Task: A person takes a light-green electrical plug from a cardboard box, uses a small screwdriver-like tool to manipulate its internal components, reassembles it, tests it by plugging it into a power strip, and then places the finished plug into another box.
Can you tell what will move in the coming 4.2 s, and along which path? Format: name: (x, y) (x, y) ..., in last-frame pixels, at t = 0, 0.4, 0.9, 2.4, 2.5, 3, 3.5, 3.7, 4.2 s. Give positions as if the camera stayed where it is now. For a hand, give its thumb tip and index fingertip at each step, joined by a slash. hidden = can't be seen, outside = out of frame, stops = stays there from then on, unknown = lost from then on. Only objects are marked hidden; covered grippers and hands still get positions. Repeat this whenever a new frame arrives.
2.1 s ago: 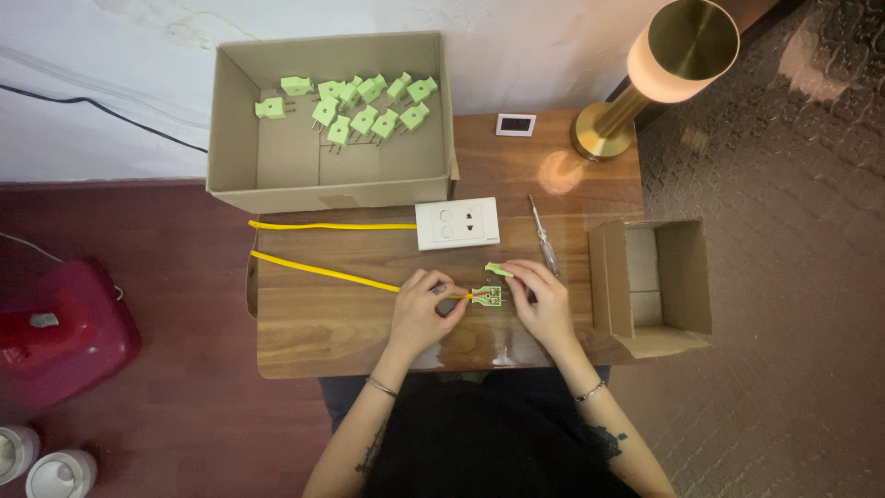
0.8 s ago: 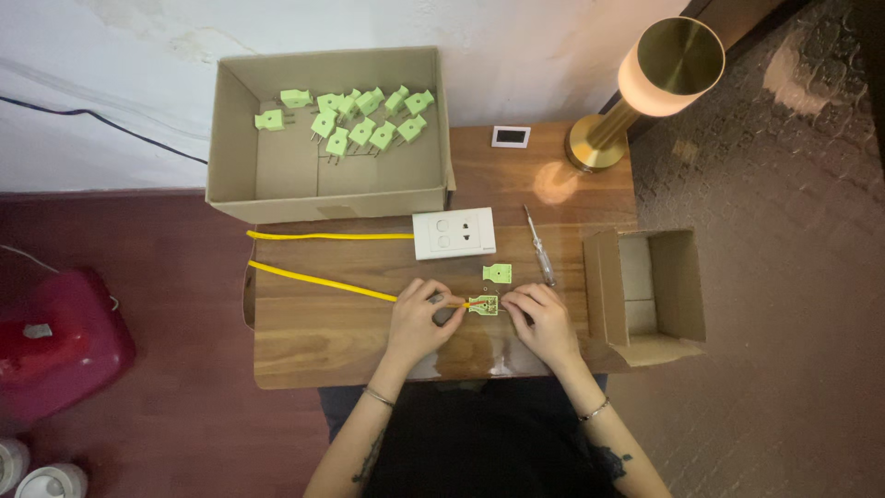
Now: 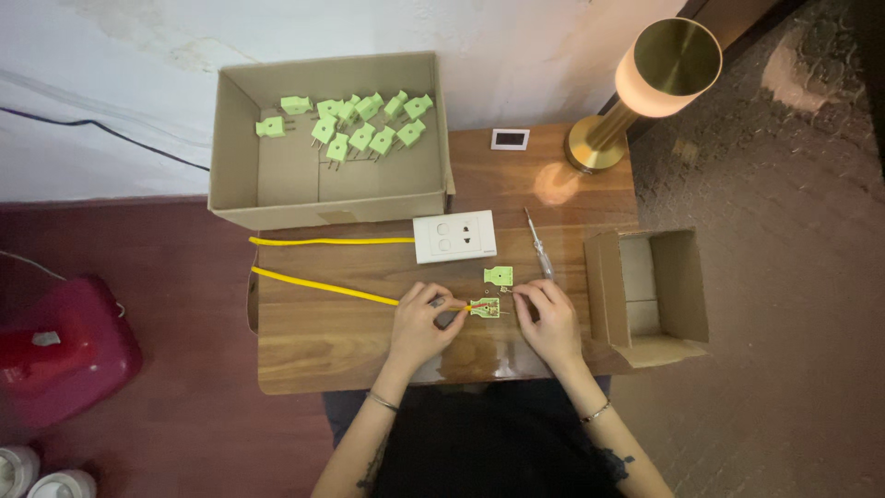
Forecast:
metal plug prong: (503, 313) (503, 309) (501, 311) (508, 294) (508, 294) hidden hidden hidden hidden
left hand: (463, 313)/(463, 308) (463, 313)/(463, 308) (463, 313)/(463, 309) (462, 313)/(463, 308) (462, 313)/(463, 308) (446, 313)/(448, 306) (429, 296)/(428, 293) (440, 286)/(441, 285) (449, 275)/(443, 277)
right hand: (518, 297)/(515, 293) (508, 312)/(504, 306) (505, 318)/(504, 312) (516, 301)/(515, 298) (513, 303)/(512, 299) (497, 318)/(497, 299) stops

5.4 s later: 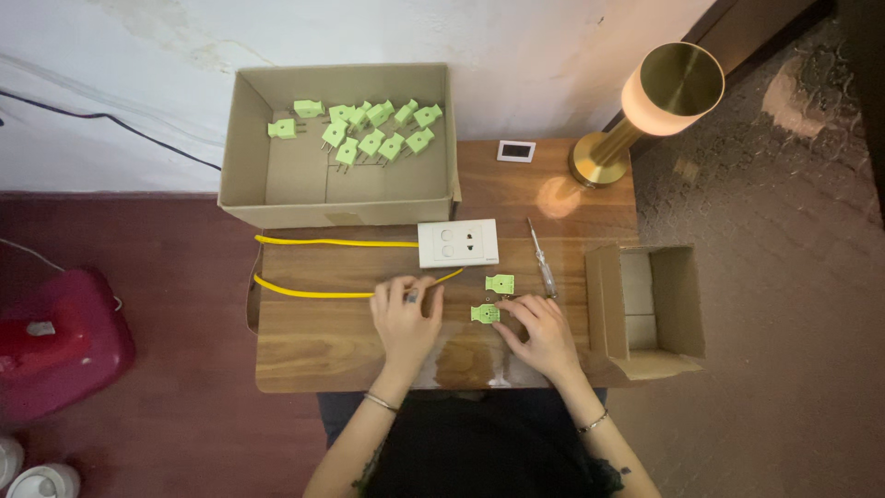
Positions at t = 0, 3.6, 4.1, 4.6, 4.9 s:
left hand: (441, 290)/(433, 284) (481, 328)/(479, 309) stops

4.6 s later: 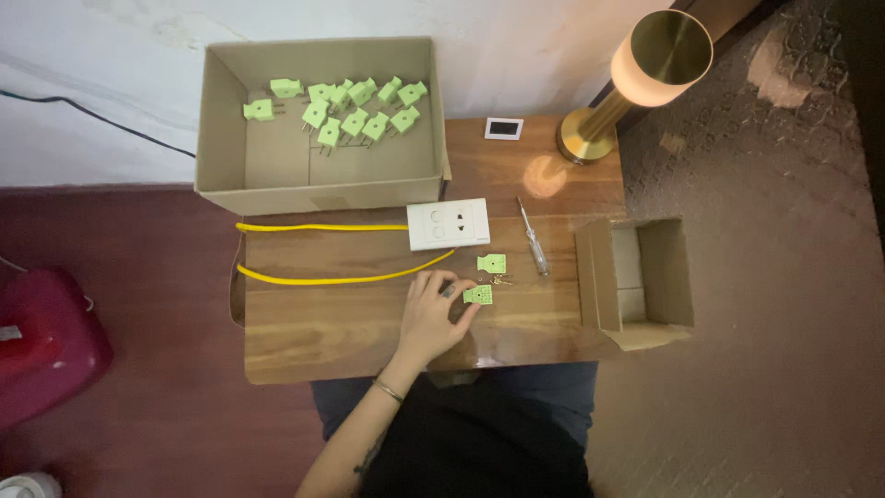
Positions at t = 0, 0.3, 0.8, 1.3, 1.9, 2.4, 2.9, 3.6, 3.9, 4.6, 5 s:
metal plug prong: (503, 282) (503, 282) (504, 282) (502, 285) (494, 297) stops

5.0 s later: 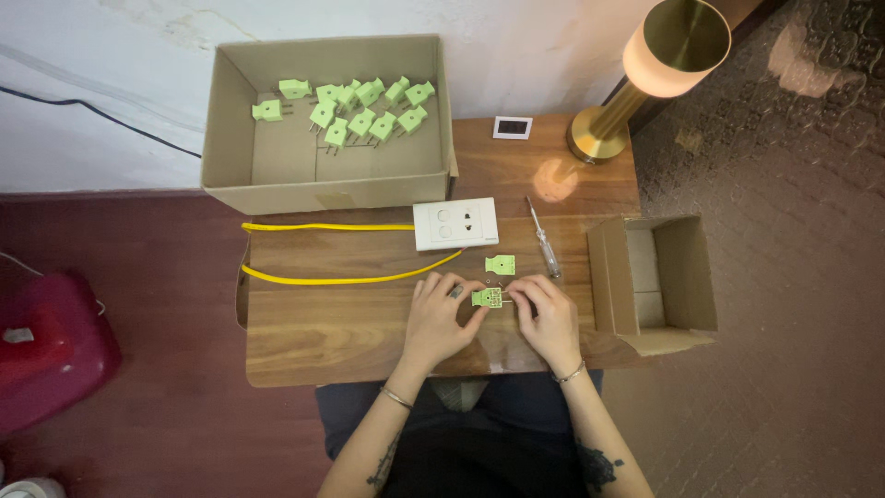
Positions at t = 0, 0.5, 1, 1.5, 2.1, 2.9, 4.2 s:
light-green plug cover half: (501, 264) (501, 264) (501, 264) (500, 264) (508, 263) (511, 265) (489, 295)
right hand: (512, 291)/(507, 293) (513, 293)/(505, 292) (499, 302)/(499, 295) (516, 278)/(507, 262) (521, 272)/(514, 265) (522, 270)/(518, 258) (497, 311)/(495, 288)

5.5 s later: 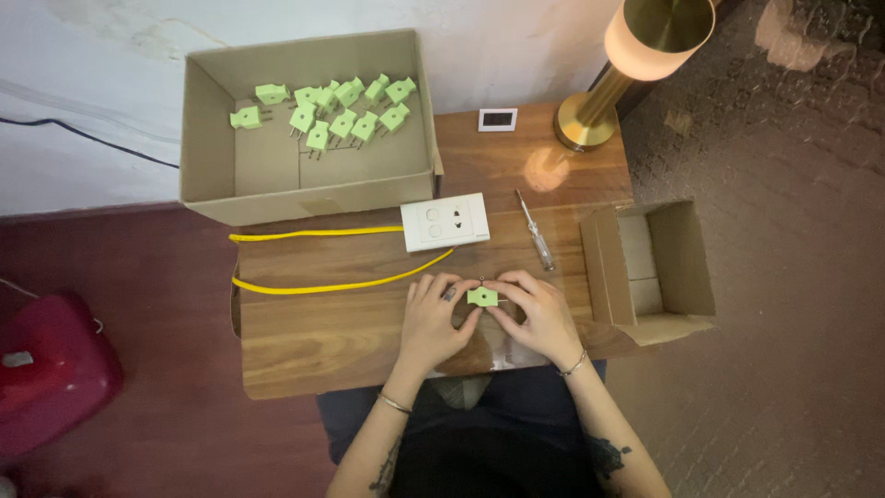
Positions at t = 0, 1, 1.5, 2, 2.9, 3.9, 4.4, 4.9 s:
left hand: (476, 313)/(478, 287) (478, 303)/(474, 295) (474, 310)/(472, 304) (460, 296)/(473, 280) (458, 288)/(461, 278) (475, 303)/(477, 297) (479, 304)/(480, 297) (479, 311)/(481, 296)

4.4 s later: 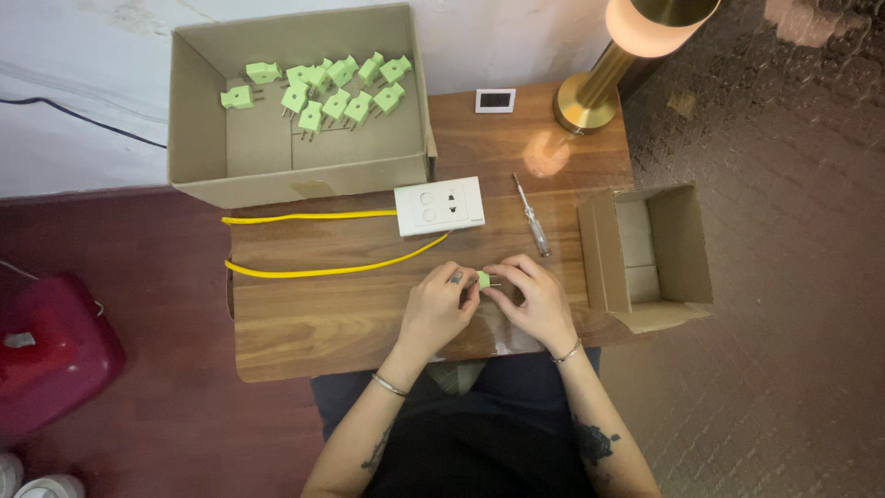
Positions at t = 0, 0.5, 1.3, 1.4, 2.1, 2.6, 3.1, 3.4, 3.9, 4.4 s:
light-green plug cover half: (484, 279) (481, 281) (478, 286) (479, 286) (468, 261) stops
light-green plug base half: (484, 279) (481, 281) (478, 286) (479, 286) (468, 261) stops
small metal screw: hidden hidden hidden hidden (490, 266) (485, 265) (483, 261) (473, 262) stops
left hand: (473, 289)/(473, 283) (473, 297)/(475, 282) (463, 298)/(473, 288) (461, 299)/(475, 288) (469, 276)/(468, 263) stops
right hand: (487, 291)/(486, 273) (487, 290)/(486, 272) (481, 301)/(483, 276) (481, 301)/(484, 277) (500, 276)/(492, 265) (488, 270)/(487, 266) (487, 261)/(485, 264) (476, 262)/(474, 263) (475, 260)/(467, 257) (484, 259)/(477, 256)

